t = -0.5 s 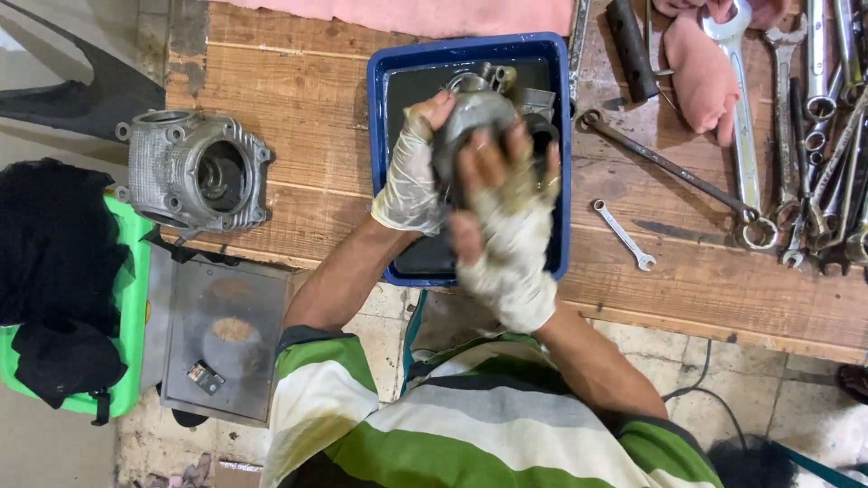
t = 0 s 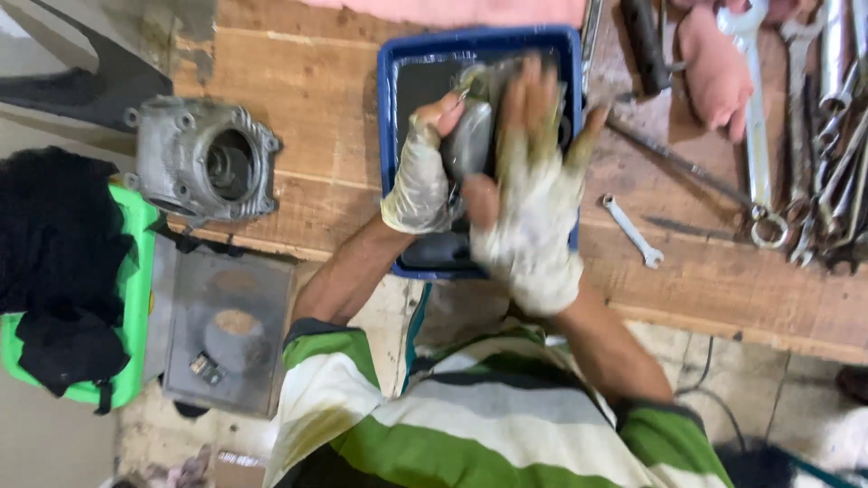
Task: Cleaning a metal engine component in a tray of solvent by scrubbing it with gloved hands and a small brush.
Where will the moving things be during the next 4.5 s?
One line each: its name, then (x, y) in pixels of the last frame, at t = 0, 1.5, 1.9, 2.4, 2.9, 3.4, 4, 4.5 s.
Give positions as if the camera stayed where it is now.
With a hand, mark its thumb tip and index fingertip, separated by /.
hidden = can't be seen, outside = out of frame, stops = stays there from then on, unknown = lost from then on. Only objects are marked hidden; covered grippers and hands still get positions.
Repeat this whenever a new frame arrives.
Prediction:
round gray metal engine cover: (475, 138) (486, 134) (488, 137) (490, 157) (492, 160) (498, 155) (504, 158) (491, 137)
dark gray piece of sandpaper: hidden (514, 154) (510, 154) (501, 181) (497, 189) (491, 199) (519, 181) (522, 165)
left hand: (446, 103)/(460, 101) (452, 108)/(477, 78) (451, 112)/(477, 79) (479, 127)/(505, 109) (507, 113)/(517, 90) (487, 118)/(513, 98) (503, 127)/(524, 89) (482, 109)/(517, 106)
right hand: (461, 185)/(505, 93) (488, 160)/(507, 113) (486, 145)/(504, 119) (486, 143)/(514, 133) (491, 148)/(518, 137) (507, 153)/(529, 137) (518, 132)/(532, 129) (525, 163)/(547, 121)

